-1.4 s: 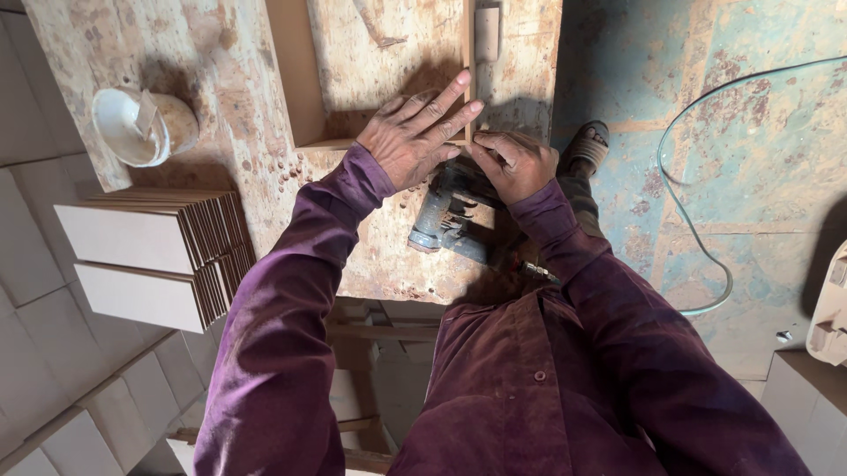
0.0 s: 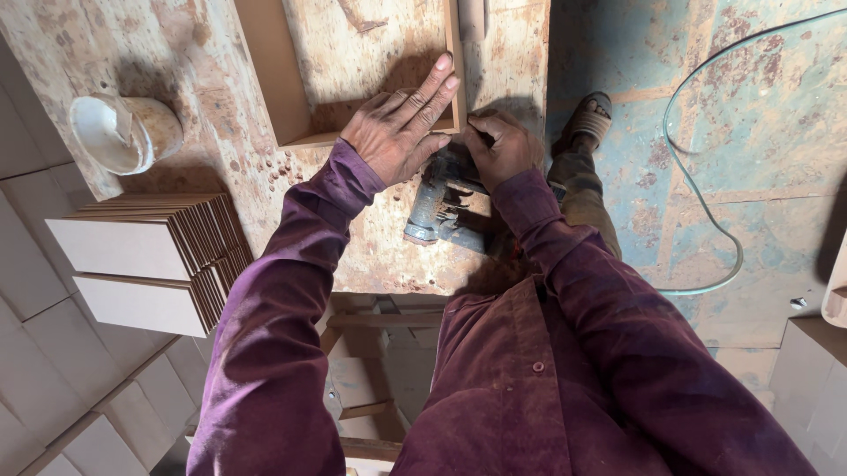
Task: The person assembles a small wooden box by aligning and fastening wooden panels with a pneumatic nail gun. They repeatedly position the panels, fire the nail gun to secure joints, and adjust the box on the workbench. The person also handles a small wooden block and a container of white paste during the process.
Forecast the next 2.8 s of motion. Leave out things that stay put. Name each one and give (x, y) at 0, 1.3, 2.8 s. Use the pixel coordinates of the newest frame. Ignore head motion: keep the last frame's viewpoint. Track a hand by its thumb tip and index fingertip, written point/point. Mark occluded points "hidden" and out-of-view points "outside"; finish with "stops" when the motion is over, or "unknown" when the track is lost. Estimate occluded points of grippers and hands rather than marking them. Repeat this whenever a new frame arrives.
left hand: (445, 144)/(453, 80) (464, 86)/(450, 93) (464, 79)/(450, 94)

